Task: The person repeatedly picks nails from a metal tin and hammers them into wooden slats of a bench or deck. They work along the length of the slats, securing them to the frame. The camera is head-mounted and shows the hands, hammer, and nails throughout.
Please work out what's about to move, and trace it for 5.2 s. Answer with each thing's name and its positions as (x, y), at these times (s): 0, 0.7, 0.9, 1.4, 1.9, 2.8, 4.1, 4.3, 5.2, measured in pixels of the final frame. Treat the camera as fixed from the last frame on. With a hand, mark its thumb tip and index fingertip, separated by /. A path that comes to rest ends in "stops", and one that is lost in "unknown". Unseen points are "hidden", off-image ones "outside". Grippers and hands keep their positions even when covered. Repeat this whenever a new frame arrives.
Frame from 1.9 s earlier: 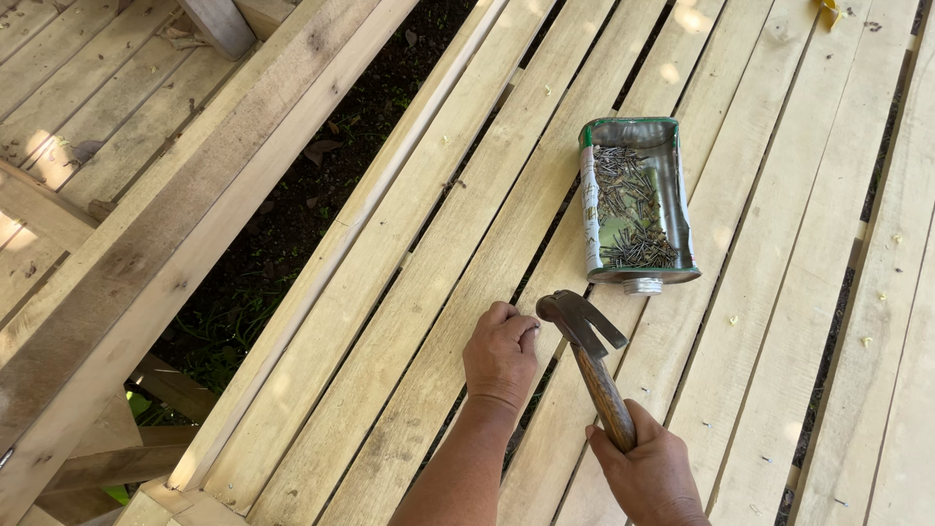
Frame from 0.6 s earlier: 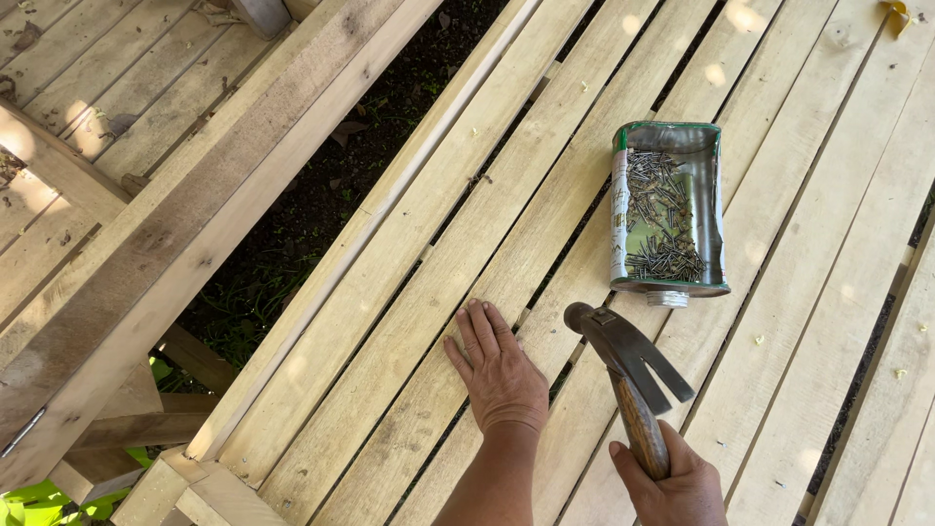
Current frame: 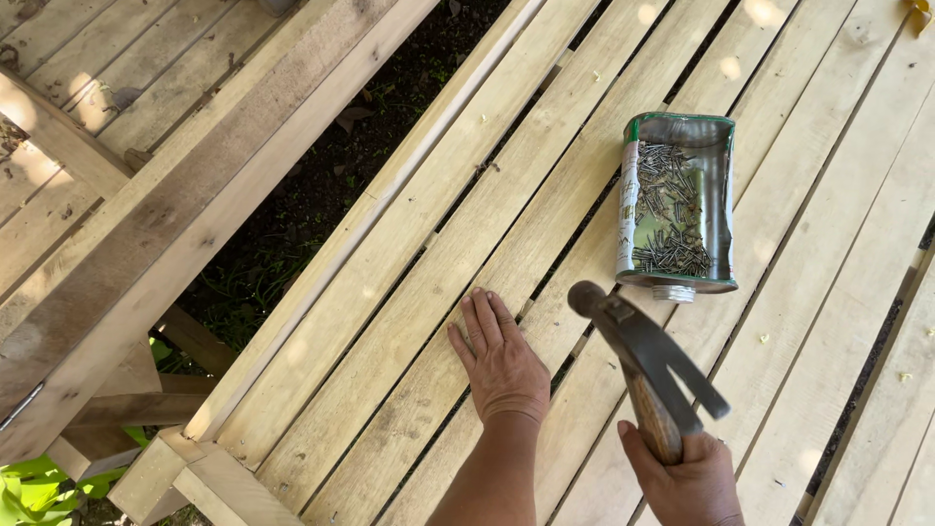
claw hammer with wooden handle: (643, 374) (623, 374) (654, 393) (666, 430) (646, 407) (716, 459) (636, 429) (638, 473) (647, 440)
left hand: (517, 347)/(487, 293) (517, 346)/(488, 289) (531, 338)/(485, 301) (551, 369)/(503, 333) (553, 362)/(506, 323) (589, 416)/(538, 375) (614, 440)/(541, 377) (608, 443)/(540, 378) (594, 422)/(544, 367)
right hand: (621, 421)/(635, 427) (619, 437)/(633, 437) (641, 456)/(663, 442) (651, 481)/(675, 455) (647, 482)/(659, 475) (700, 520)/(732, 498) (675, 484)/(689, 480) (672, 490)/(683, 469) (707, 478)/(711, 465)

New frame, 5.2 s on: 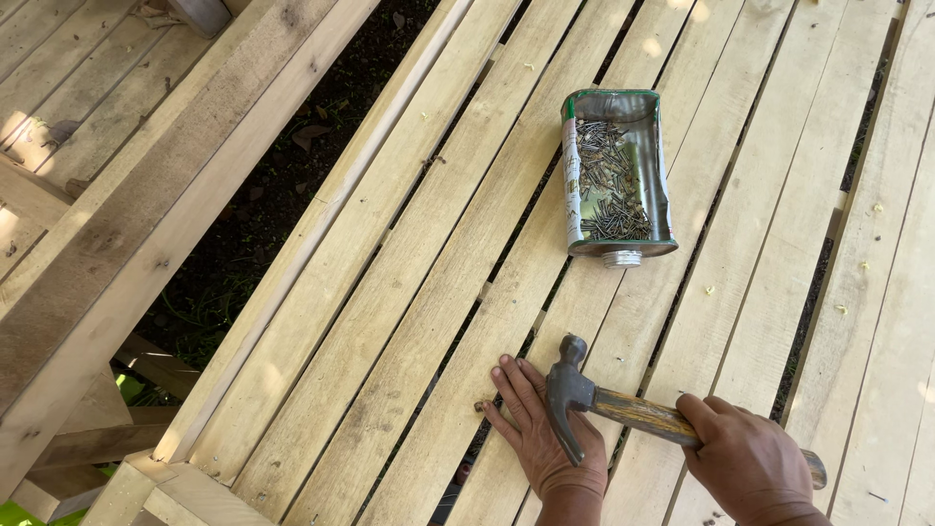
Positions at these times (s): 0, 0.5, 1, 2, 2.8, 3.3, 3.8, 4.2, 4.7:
claw hammer with wooden handle: (625, 409) (621, 423) (630, 421) (592, 372) (576, 415) (586, 413) (585, 393) (584, 370) (591, 356)
small metal nail: hidden hidden hidden hidden hidden hidden hidden (610, 199) (466, 229)
left hand: (571, 398)/(517, 351) (584, 405)/(523, 361) (581, 403)/(523, 356) (546, 244)/(554, 220) (615, 245)/(614, 248) (629, 236)/(633, 224) (621, 239)/(628, 238) (614, 212)/(619, 204) (478, 239)/(478, 236)
right hand: (684, 437)/(687, 424) (682, 439)/(683, 424) (685, 453)/(688, 439) (586, 427)/(604, 429) (578, 439)/(586, 436) (589, 434)/(600, 433) (582, 430)/(591, 431) (585, 423)/(600, 421) (594, 417)/(615, 405)

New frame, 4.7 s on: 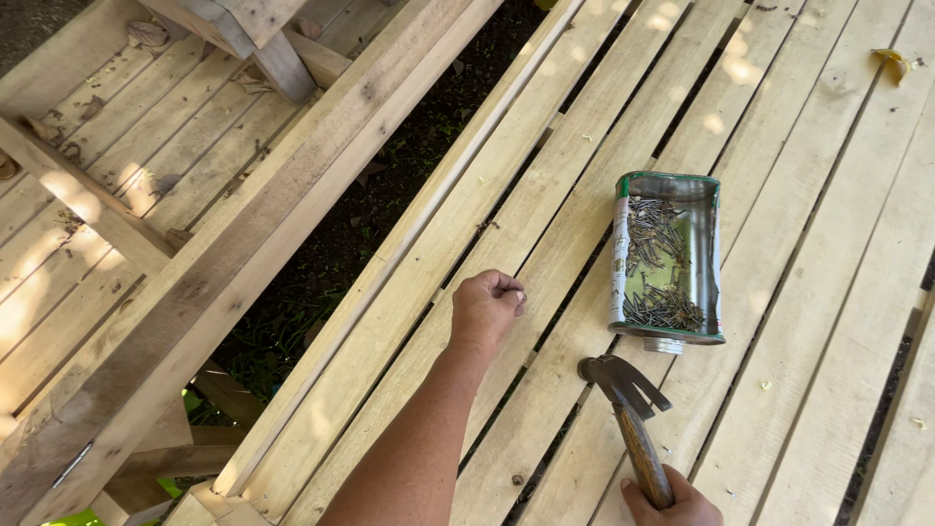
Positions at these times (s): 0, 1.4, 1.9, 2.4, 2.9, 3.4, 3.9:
claw hammer with wooden handle: (628, 418) (601, 395) (601, 387) (591, 381) (611, 371) (620, 372) (638, 377)
small metal nail: (513, 291) (514, 335) stops
left hand: (522, 296)/(523, 292) (529, 338)/(524, 339) (532, 339)/(526, 340) (538, 339)/(528, 345) (529, 348)/(518, 318) (494, 336)/(459, 303) (502, 348)/(467, 298)
right hand: (628, 485)/(651, 473) (593, 465)/(619, 461) (586, 445)/(614, 432) (594, 449)/(614, 440) (596, 437)/(620, 438) (609, 443)/(636, 439) (619, 440)/(643, 431)

